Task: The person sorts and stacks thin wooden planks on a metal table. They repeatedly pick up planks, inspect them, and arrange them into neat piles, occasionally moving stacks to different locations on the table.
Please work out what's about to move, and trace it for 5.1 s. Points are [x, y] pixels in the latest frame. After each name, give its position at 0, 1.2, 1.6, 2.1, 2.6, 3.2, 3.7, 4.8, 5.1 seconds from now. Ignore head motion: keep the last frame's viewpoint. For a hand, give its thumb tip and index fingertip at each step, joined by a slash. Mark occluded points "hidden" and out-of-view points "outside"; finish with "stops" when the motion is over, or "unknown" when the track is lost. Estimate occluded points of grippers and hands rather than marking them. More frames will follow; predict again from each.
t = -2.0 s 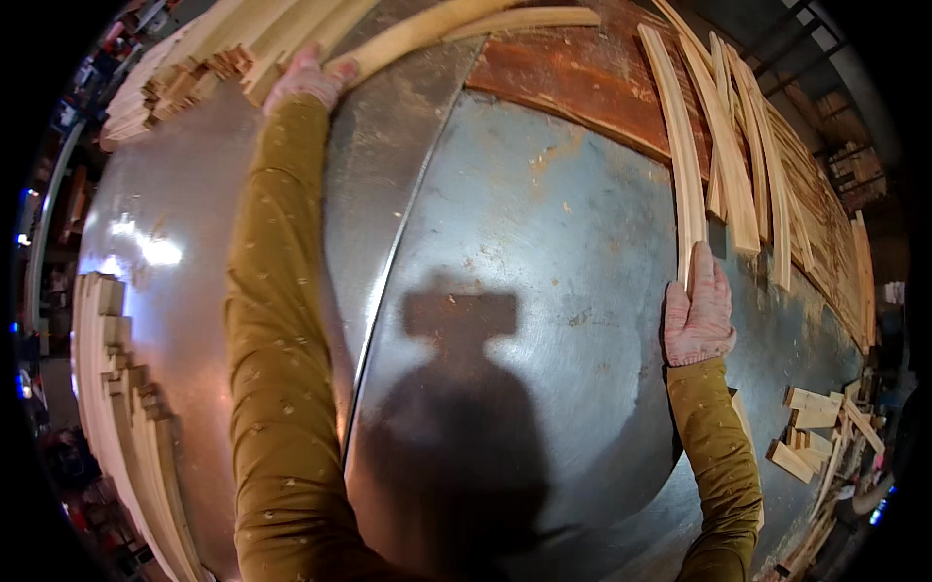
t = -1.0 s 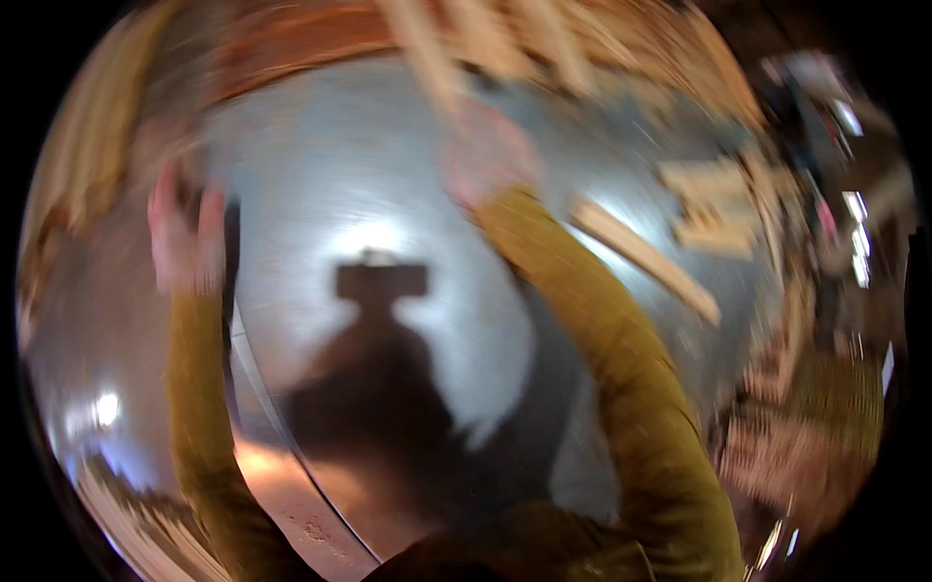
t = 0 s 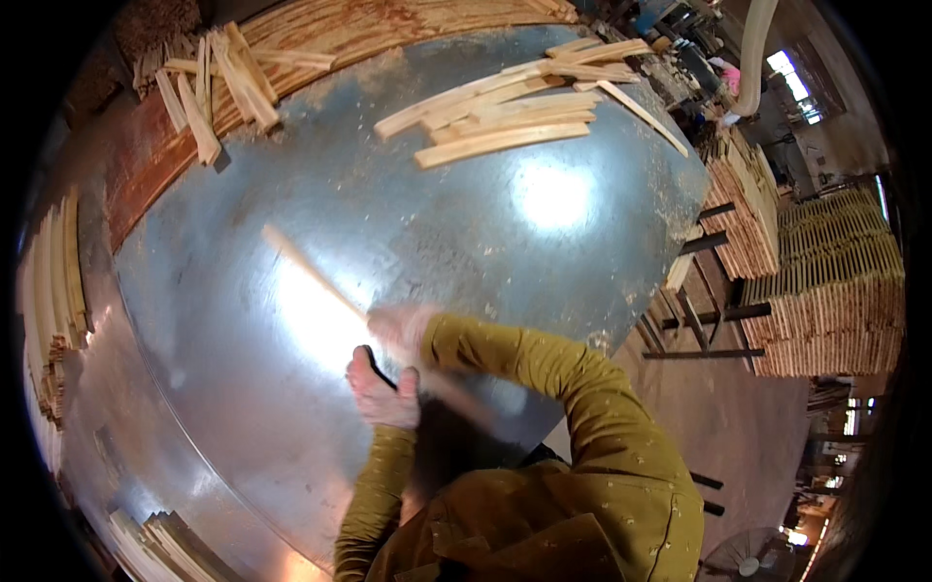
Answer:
long curved wooden plank: [364, 317] [381, 326] [394, 438] [433, 412] [383, 413] [404, 421] [366, 512] [361, 446] [364, 433]
long curved wooden plank: hidden [447, 391] [447, 391] [389, 446] [361, 480] [379, 500] [379, 500] [360, 456] [364, 444]
reddish curved wooden plank: hidden [475, 358] [475, 358] [475, 358] [475, 358] [475, 358] [433, 321] [412, 317] [429, 359]
knotty wooden plank: hidden [498, 339] [498, 339] [498, 339] [498, 339] [498, 339] [442, 305] [425, 306] [458, 318]
knotty wooden plank: hidden [512, 316] [512, 316] [512, 316] [512, 316] [512, 316] [449, 288] [434, 293] [487, 316]
knotty curved wooden plank: hidden [408, 115] [432, 186] [492, 223] stops
short wooden plank: hidden [464, 116] [509, 182] [569, 241] stops
left hand: [412, 367]/[367, 351] [482, 345]/[463, 335] [491, 418]/[459, 461] [434, 432]/[431, 396] [418, 479]/[410, 468] [447, 433]/[429, 418] [408, 521]/[397, 503] [441, 468]/[416, 458] [435, 451]/[411, 444]
right hand: [376, 340]/[382, 327] [446, 109]/[433, 69] [493, 172]/[486, 138] [548, 407]/[508, 380] [472, 418]/[451, 409] [526, 421]/[497, 390] [535, 335]/[518, 281] [520, 336]/[497, 281] [504, 340]/[483, 339]

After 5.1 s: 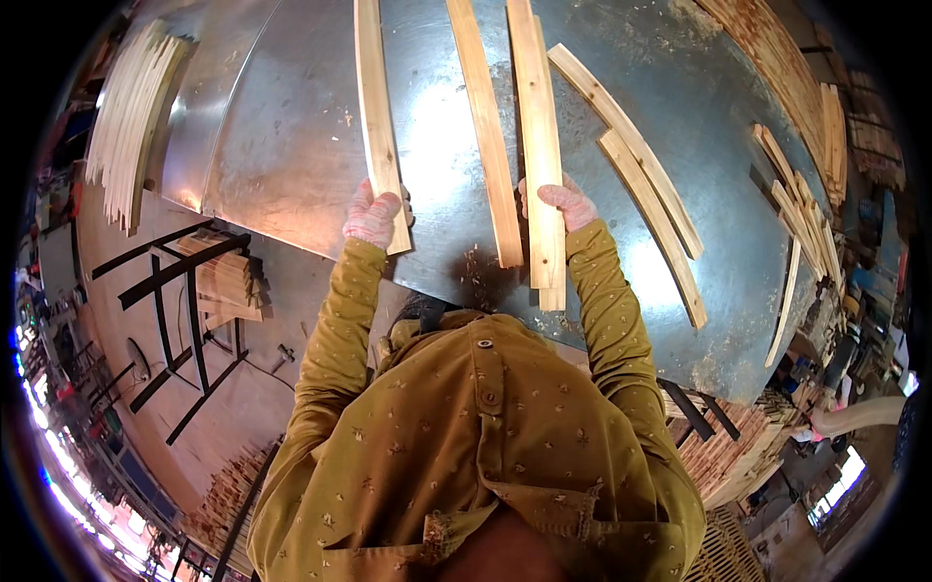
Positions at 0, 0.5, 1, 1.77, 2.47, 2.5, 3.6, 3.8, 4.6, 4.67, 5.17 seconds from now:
long curved wooden plank: [377, 124] [379, 144] [351, 131] [333, 126] stops
long curved wooden plank: [367, 124] [370, 144] [341, 131] [323, 122] stops
reddish curved wooden plank: [485, 131] [456, 158] [470, 133] [253, 70] [276, 111] stops
knotty wooden plank: [537, 138] [392, 144] [361, 131] [344, 129] stops
knotty wooden plank: [553, 167] [492, 144] hidden hidden hidden hidden hidden hidden hidden hidden hidden
knotty curved wooden plank: [638, 145] [638, 145] [638, 145] [628, 137] [500, 118] [495, 117] [729, 214] [729, 214] hidden hidden hidden
short wooden plank: [660, 226] [660, 226] [660, 226] [652, 204] [552, 207] [553, 209] [784, 249] [784, 249] hidden hidden hidden
bunch of wooden planks: [798, 204] [798, 204] [798, 204] [798, 204] [798, 204] [798, 204] [798, 204] [798, 204] [759, 226] [751, 219] [692, 167]
left hand: [393, 196]/[387, 174] [421, 241]/[404, 199] [374, 232]/[343, 198] [277, 189]/[267, 176] [509, 165]/[522, 170] [498, 169]/[502, 166] [474, 150]/[455, 88] [703, 92]/[703, 46] [735, 232]/[707, 178] [722, 234]/[693, 184] [571, 207]/[560, 197]
right hand: [542, 188]/[529, 176] [424, 159]/[445, 152] [469, 205]/[499, 169] [641, 232]/[687, 188] [559, 216]/[526, 199] [563, 223]/[532, 206] [732, 244]/[758, 258] [761, 270]/[764, 289] [772, 234]/[775, 223] [767, 228]/[770, 214] [676, 224]/[684, 187]

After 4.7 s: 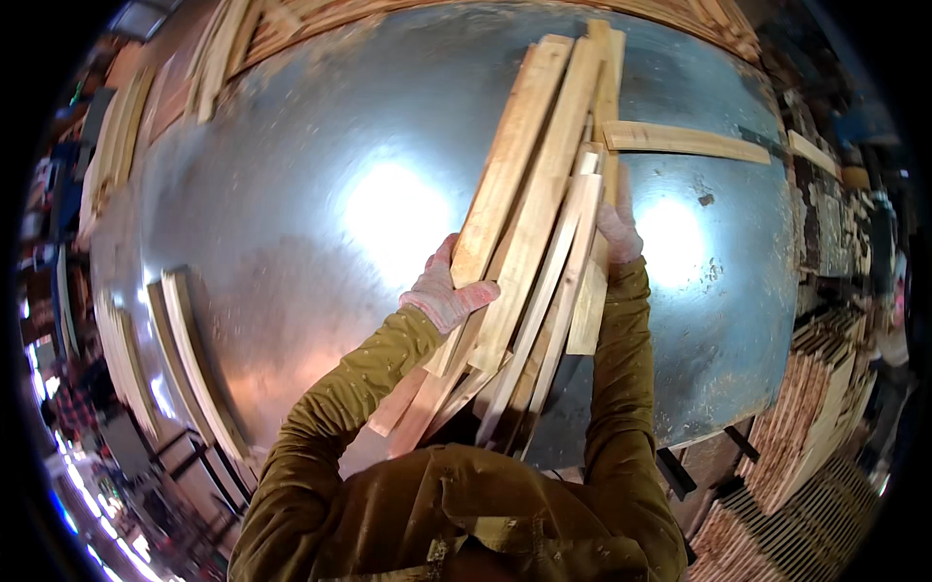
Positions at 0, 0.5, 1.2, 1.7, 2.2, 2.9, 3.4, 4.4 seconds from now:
bunch of wooden planks: [532, 233] [391, 247] [391, 247] [391, 247] [391, 247] [383, 238] [386, 291] [334, 322]
pale curved wooden plank: hidden [289, 341] [249, 342] [244, 361] [246, 332] [209, 351] [208, 369] [208, 369]
knotty wooden plank: hidden hidden [168, 456] [301, 347] [256, 327] [216, 340] [215, 365] [215, 365]
reddish wooden plank: hidden [362, 426] [262, 442] [306, 380] [272, 338] hidden hidden hidden
small bundle of wooden planks: hidden hidden [325, 265] [325, 265] [325, 265] [325, 265] [326, 293] [294, 342]
left hand: [493, 289]/[451, 238] [309, 371]/[319, 355] [263, 379]/[263, 361] [254, 396]/[256, 384] [282, 396]/[272, 365] [246, 409]/[219, 397] [317, 330]/[336, 310] [284, 377]/[305, 367]
right hand: [599, 208]/[618, 169] [333, 369]/[325, 322] [206, 479]/[198, 380] [303, 376]/[306, 365] [257, 330]/[292, 313] [401, 231]/[429, 171] [351, 318]/[387, 266] [303, 384]/[303, 365]

